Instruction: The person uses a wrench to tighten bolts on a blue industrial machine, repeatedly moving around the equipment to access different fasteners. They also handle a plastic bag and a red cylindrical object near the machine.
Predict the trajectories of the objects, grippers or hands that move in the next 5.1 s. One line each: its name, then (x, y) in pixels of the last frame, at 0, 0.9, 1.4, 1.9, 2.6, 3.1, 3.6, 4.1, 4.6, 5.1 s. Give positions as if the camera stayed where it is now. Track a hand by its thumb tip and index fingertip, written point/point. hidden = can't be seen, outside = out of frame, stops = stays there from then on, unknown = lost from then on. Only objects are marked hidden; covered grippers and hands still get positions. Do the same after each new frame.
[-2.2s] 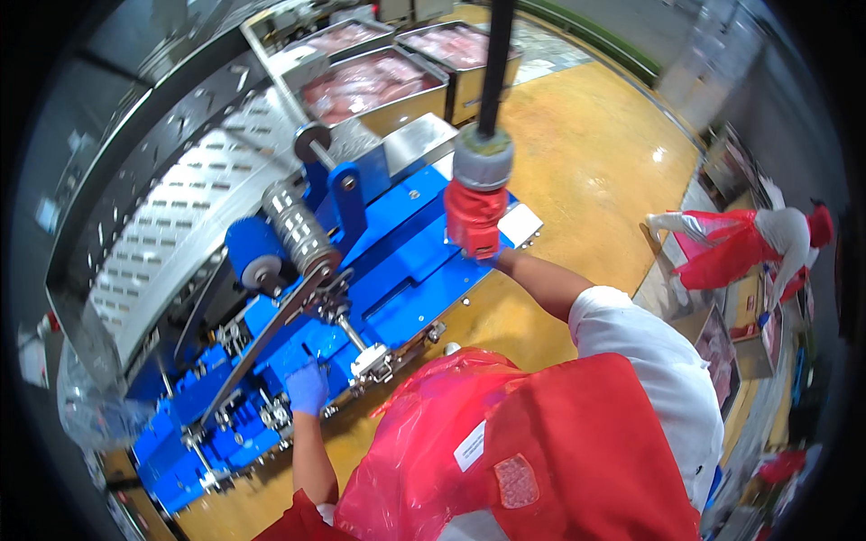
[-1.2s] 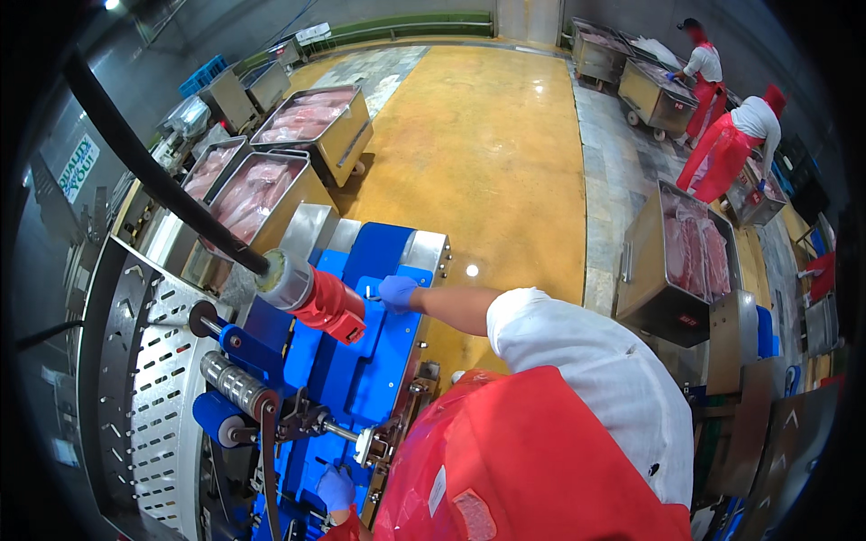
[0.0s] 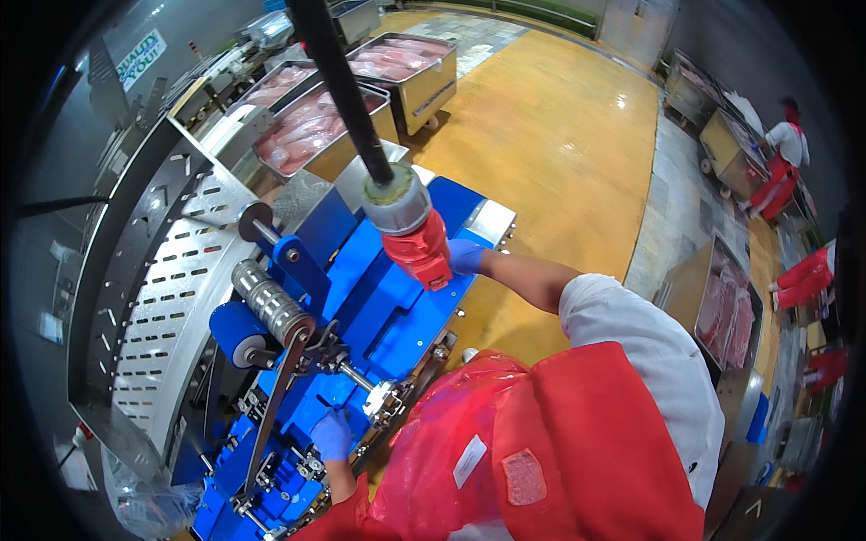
silver metal wrench: hidden hidden hidden (448, 211) (463, 216) (464, 215) (468, 216) (466, 224) (469, 221) (472, 217)
left hand: (344, 412)/(337, 418) (343, 403)/(337, 409) (330, 424)/(296, 410) (340, 422)/(297, 387) (343, 424)/(319, 396) (347, 426)/(319, 395) (350, 426)/(320, 396) (347, 429)/(315, 399) (348, 427)/(316, 396) (357, 423)/(315, 394)
right hand: (441, 263)/(440, 263) (448, 258)/(454, 252) (446, 233)/(457, 230) (439, 221)/(455, 216) (457, 226)/(469, 227) (456, 225)/(466, 227) (459, 227)/(467, 228) (455, 237)/(458, 237) (462, 232)/(464, 232) (466, 229)/(469, 227)

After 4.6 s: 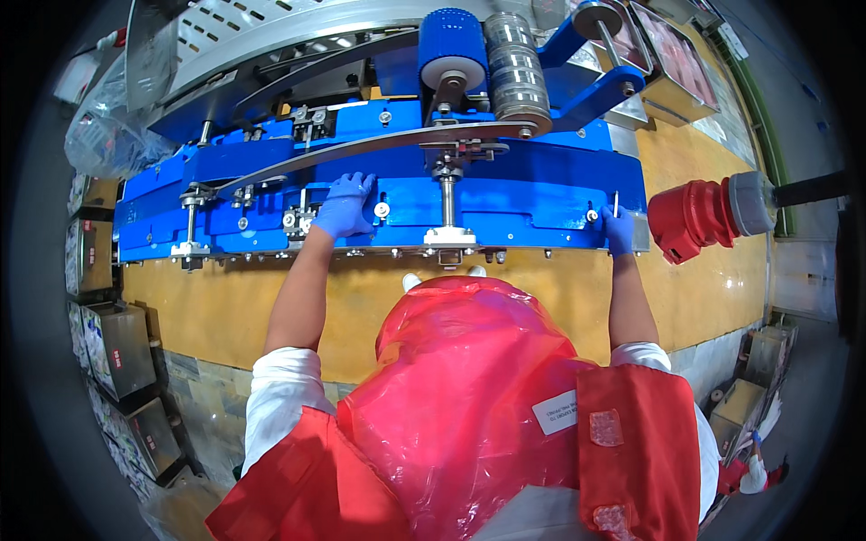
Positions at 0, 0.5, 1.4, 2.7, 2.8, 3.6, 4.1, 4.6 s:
silver metal wrench: (616, 207) (618, 207) (618, 203) (422, 235) (422, 237) (387, 236) (378, 184) (413, 172)
left hand: (366, 226)/(372, 174) (378, 232)/(375, 172) (399, 229)/(372, 175) (400, 226)/(375, 170) (393, 221)/(375, 172) (374, 252)/(373, 255) (353, 170)/(358, 157) (398, 219)/(391, 208)
right hand: (603, 205)/(603, 207) (606, 207)/(607, 208) (608, 205)/(610, 212) (409, 212)/(411, 194) (408, 215)/(408, 197) (398, 210)/(401, 201) (396, 202)/(402, 190) (406, 190)/(417, 186)

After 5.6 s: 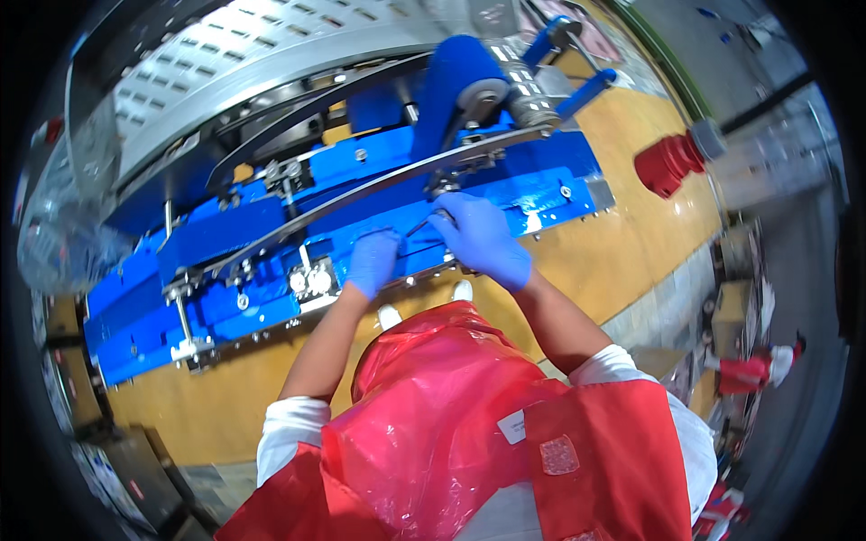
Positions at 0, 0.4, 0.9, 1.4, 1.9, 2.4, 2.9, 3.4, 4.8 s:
silver metal wrench: (421, 225) (420, 224) (414, 238) (364, 228) (390, 229) (394, 237) (421, 253) (451, 271) (387, 254)
left hand: (398, 248)/(400, 245) (396, 238)/(380, 247) (386, 238)/(372, 240) (386, 241)/(388, 233) (391, 246)/(392, 232) (391, 243)/(396, 236) (394, 243)/(393, 243) (409, 237)/(406, 239) (403, 269)/(375, 238)
right hand: (435, 218)/(438, 209) (435, 216)/(439, 210) (439, 200)/(431, 207) (416, 220)/(414, 224) (410, 235)/(408, 237) (410, 239)/(406, 240) (424, 241)/(423, 247) (437, 235)/(436, 241) (534, 225)/(518, 166)

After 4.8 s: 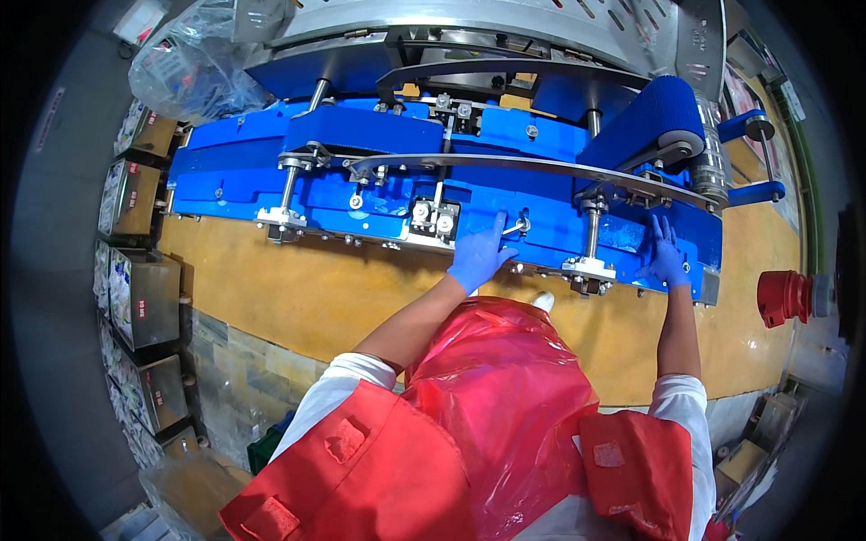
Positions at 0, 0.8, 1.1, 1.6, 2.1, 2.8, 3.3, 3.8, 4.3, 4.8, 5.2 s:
silver metal wrench: (509, 231) (505, 231) (505, 231) (503, 233) (506, 229) (507, 230) (505, 231) (504, 225) (504, 214) stops
left hand: (516, 252)/(505, 211) (512, 244)/(502, 213) (510, 244)/(499, 213) (507, 243)/(496, 214) (513, 234)/(509, 240) (511, 229)/(502, 243) (510, 230)/(500, 235) (507, 230)/(494, 229) (509, 223)/(496, 214) (524, 224)/(497, 220) (522, 224)/(495, 215)
right hand: (642, 278)/(655, 216) (637, 262)/(646, 226) stops

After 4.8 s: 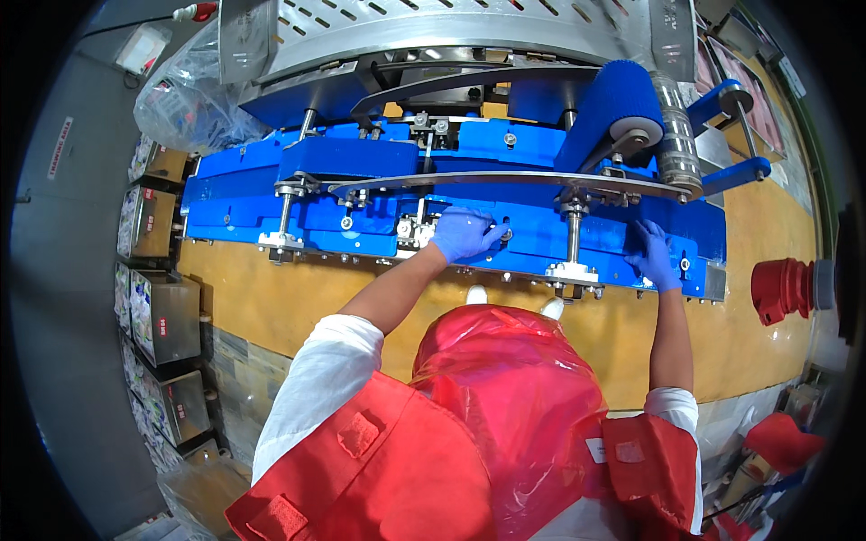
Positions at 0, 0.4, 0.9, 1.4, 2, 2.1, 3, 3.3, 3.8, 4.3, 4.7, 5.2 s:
silver metal wrench: (487, 229) (491, 223) (484, 216) (475, 206) (486, 215) (482, 203) (494, 215) (466, 206) (440, 208) (454, 208) (470, 213) (474, 231)
left hand: (507, 232)/(483, 230) (506, 233)/(481, 225) (498, 225)/(483, 207) (475, 180)/(474, 188) (486, 189)/(473, 190) (493, 192)/(486, 192) (477, 167)/(479, 167) (458, 152)/(462, 152) (435, 156)/(437, 156) (440, 153)/(439, 151) (449, 153)/(450, 156) (452, 170)/(462, 182)
right hand: (630, 262)/(635, 221) (630, 264)/(634, 221) (624, 261)/(631, 218) (626, 258)/(632, 217) (629, 262)/(632, 222) (628, 263)/(631, 222) (630, 260)/(634, 219) (621, 260)/(632, 217) (670, 317)/(672, 300) (681, 301)/(681, 291) (668, 285)/(664, 274) (658, 289)/(655, 279)

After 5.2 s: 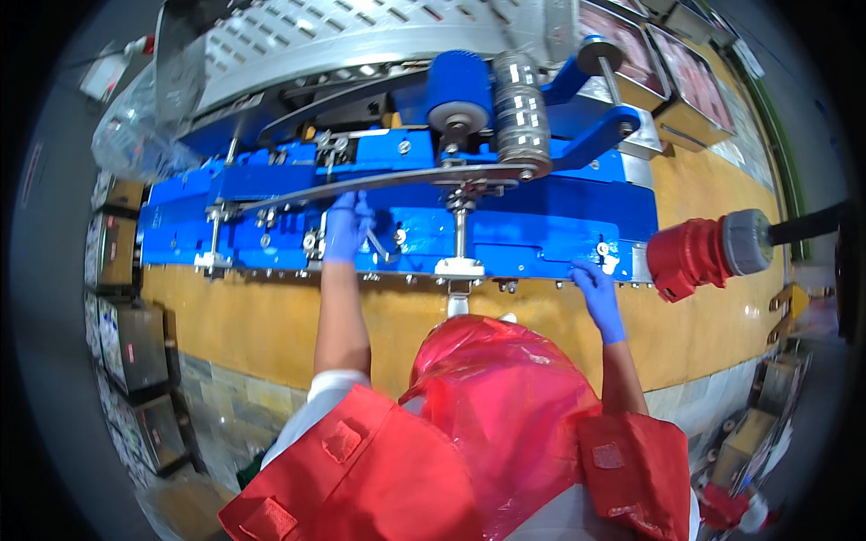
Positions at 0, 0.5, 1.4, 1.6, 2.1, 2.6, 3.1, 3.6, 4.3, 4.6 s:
silver metal wrench: (372, 241) (544, 255) (613, 222) (607, 216) (579, 282) (548, 244) (568, 210) (605, 208) (567, 240) (578, 199)
left hand: (347, 187)/(356, 197) (508, 232)/(526, 238) (581, 259)/(577, 216) (577, 262)/(570, 211) (550, 247)/(540, 218) (549, 258)/(549, 235) (554, 192)/(562, 186) (596, 218)/(591, 217) (556, 247)/(568, 245) (545, 221)/(558, 212)
right hand: (570, 274)/(568, 264) (570, 258)/(556, 247) (594, 243)/(594, 240) (595, 240)/(594, 238) (579, 237)/(572, 252) (570, 219)/(553, 227) (576, 230)/(579, 230) (595, 239)/(594, 233) (553, 268)/(552, 260) (575, 220)/(579, 216)

